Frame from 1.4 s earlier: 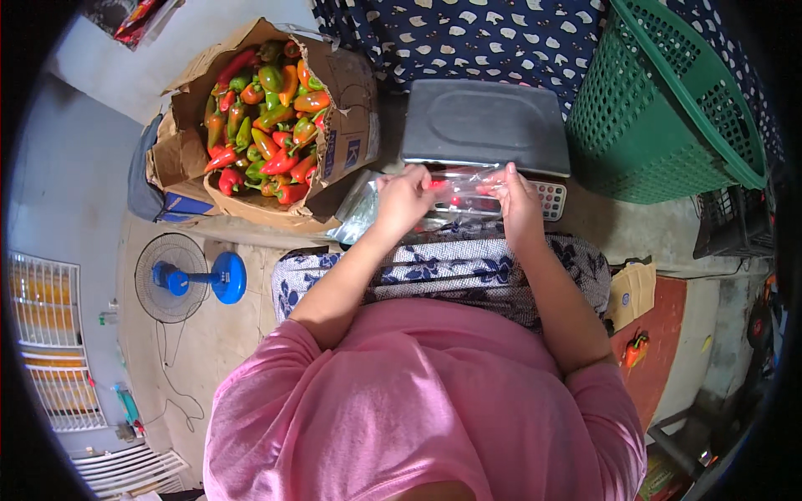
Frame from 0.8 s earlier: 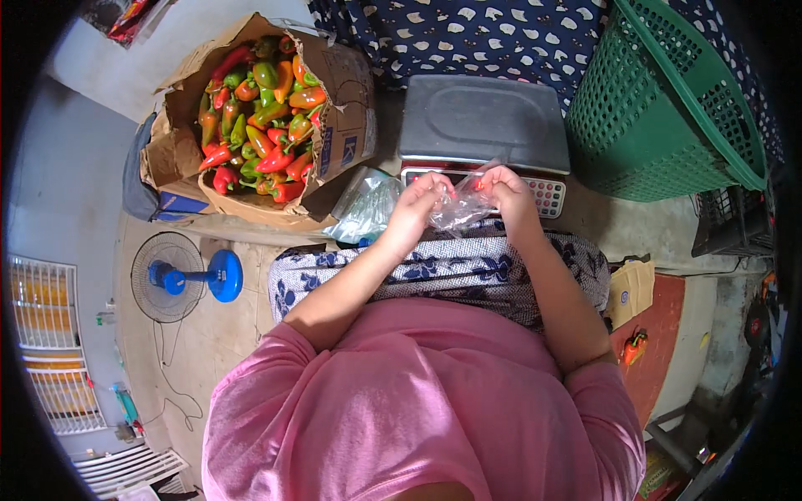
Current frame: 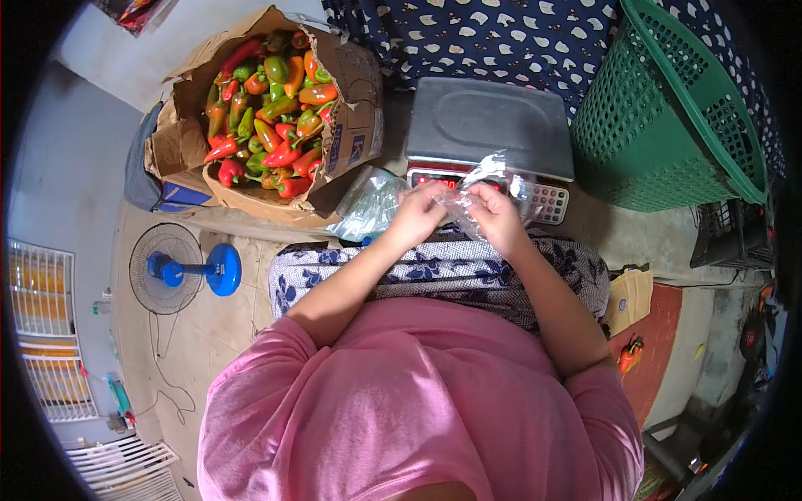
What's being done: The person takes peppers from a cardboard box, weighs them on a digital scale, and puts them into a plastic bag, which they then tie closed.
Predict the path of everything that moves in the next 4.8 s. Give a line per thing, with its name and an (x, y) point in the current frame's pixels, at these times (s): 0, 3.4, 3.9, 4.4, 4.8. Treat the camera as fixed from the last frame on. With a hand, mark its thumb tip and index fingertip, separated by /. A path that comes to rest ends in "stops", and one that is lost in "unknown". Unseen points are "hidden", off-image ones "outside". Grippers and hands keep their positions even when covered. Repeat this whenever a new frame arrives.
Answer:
clear plastic bag: (476, 194) (480, 192) (485, 234) (464, 199) (463, 210)
left hand: (447, 204)/(444, 198) (307, 435)/(178, 454) (492, 234)/(486, 203) (478, 286)/(506, 259) outside
right hand: (465, 204)/(459, 200) (494, 199)/(483, 188) (486, 218)/(478, 215) (469, 230)/(469, 217) (461, 233)/(466, 226)

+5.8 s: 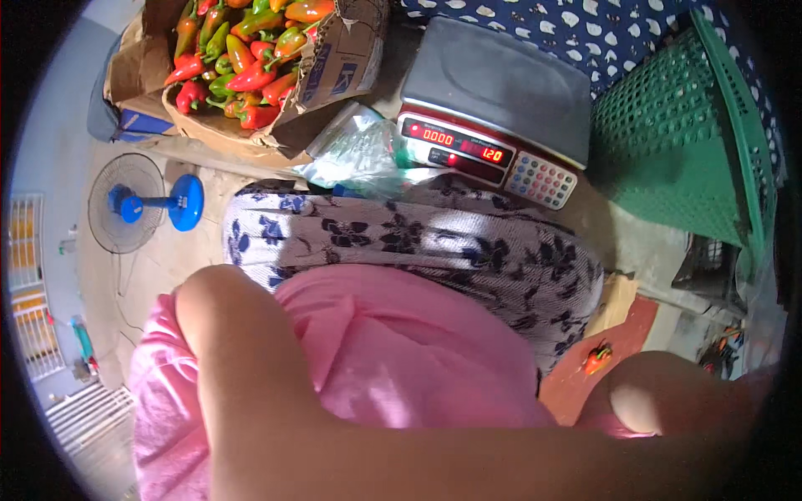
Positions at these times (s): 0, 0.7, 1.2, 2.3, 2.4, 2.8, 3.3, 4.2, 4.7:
clear plastic bag: (759, 313) (747, 321) (625, 483) (471, 174) (461, 180) (428, 156) (457, 137) (455, 144) (460, 144)
left hand: outside outside/(620, 482) (460, 381)/(500, 366) (472, 210)/(481, 150) (470, 206)/(479, 164) (413, 132)/(423, 119) (431, 132)/(438, 124) (428, 150)/(421, 148) (433, 151)/(424, 156)
right hand: (659, 278)/(676, 251) (692, 412)/(722, 388) (602, 347)/(615, 307) (466, 175)/(458, 159) (474, 164)/(466, 152) (449, 172)/(449, 159) (501, 138)/(485, 126) (463, 159)/(450, 154) (479, 147)/(476, 149)

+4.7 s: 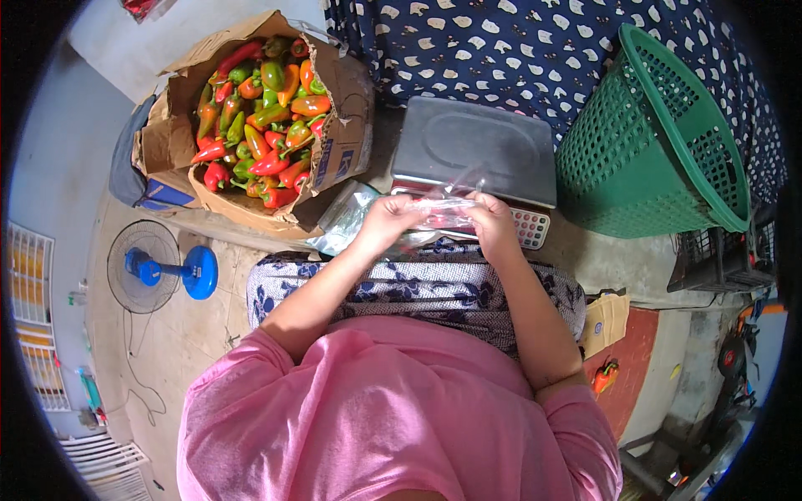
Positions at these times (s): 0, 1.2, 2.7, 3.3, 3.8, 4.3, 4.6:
clear plastic bag: (444, 208) (436, 215) (408, 257) stops
red pepper: (268, 164) (268, 164) (269, 150) (469, 145) (473, 157) stops
left hand: (423, 216)/(416, 222) (416, 201)/(424, 191) (251, 148)/(269, 135) (467, 152)/(456, 138) (459, 171)/(459, 147) (273, 128)/(265, 109) (244, 127)/(245, 122)
right hand: (460, 208)/(457, 210) (461, 208)/(467, 209) (436, 273)/(421, 267) stops

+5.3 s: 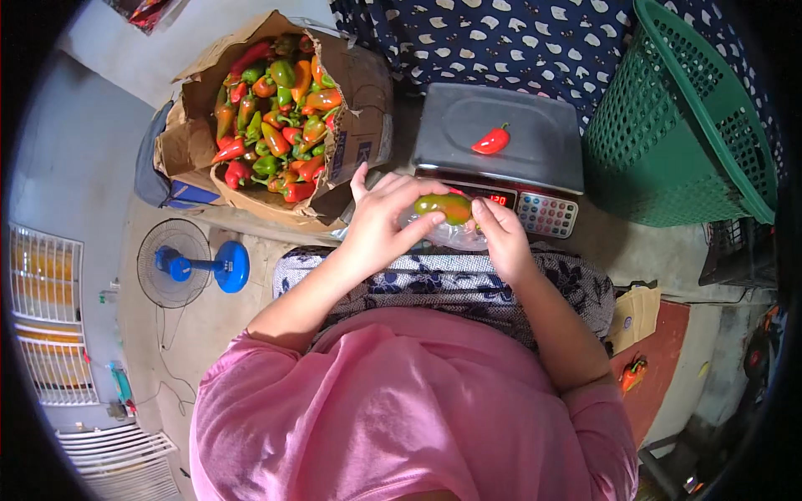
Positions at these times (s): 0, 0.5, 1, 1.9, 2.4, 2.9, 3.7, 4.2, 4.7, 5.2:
clear plastic bag: (451, 232) (457, 233) (428, 225) (447, 249) (447, 246) (445, 250) (431, 248) (430, 246) (438, 245) (442, 246)
small olive-green pepper: (444, 208) (451, 215) (462, 118) (470, 141) stops
green and orange pepper: (283, 72) (283, 72) (283, 72) (283, 72) (259, 78) (304, 139) (463, 114) (471, 119) stops
left hand: (437, 219)/(438, 196) (438, 208)/(447, 196) (463, 124)/(451, 115) (290, 90)/(293, 82) (254, 84)/(262, 79) (262, 137)/(317, 116) (455, 129)/(457, 101) (452, 130)/(471, 101) (491, 127)/(547, 108) (266, 148)/(258, 143)
right hand: (476, 205)/(455, 214) (475, 204)/(464, 215) (436, 249)/(429, 253) (452, 276)/(441, 271) (448, 272)/(441, 267) (447, 273)/(442, 268) (432, 278)/(427, 272) (435, 277)/(428, 271) (455, 272)/(443, 269) (453, 268)/(440, 266)

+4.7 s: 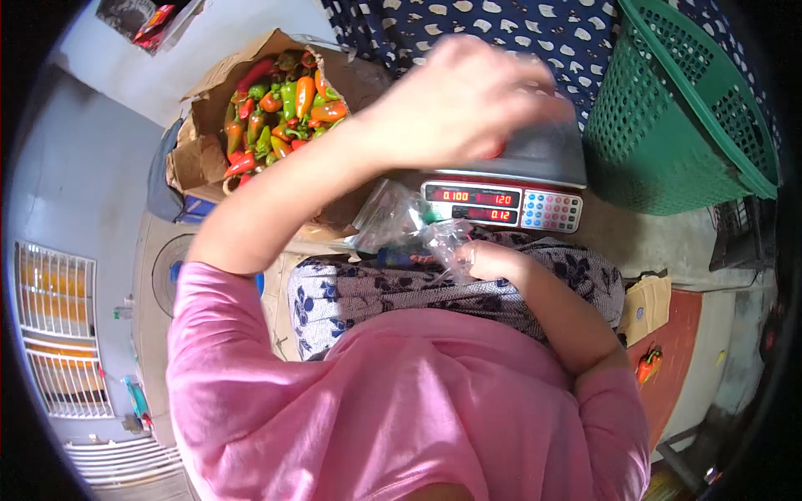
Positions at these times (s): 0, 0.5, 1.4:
slender orange pepper: (281, 147) (281, 147) (248, 157)
left hand: (486, 127)/(536, 104) (276, 161)/(267, 157) (237, 160)/(255, 149)

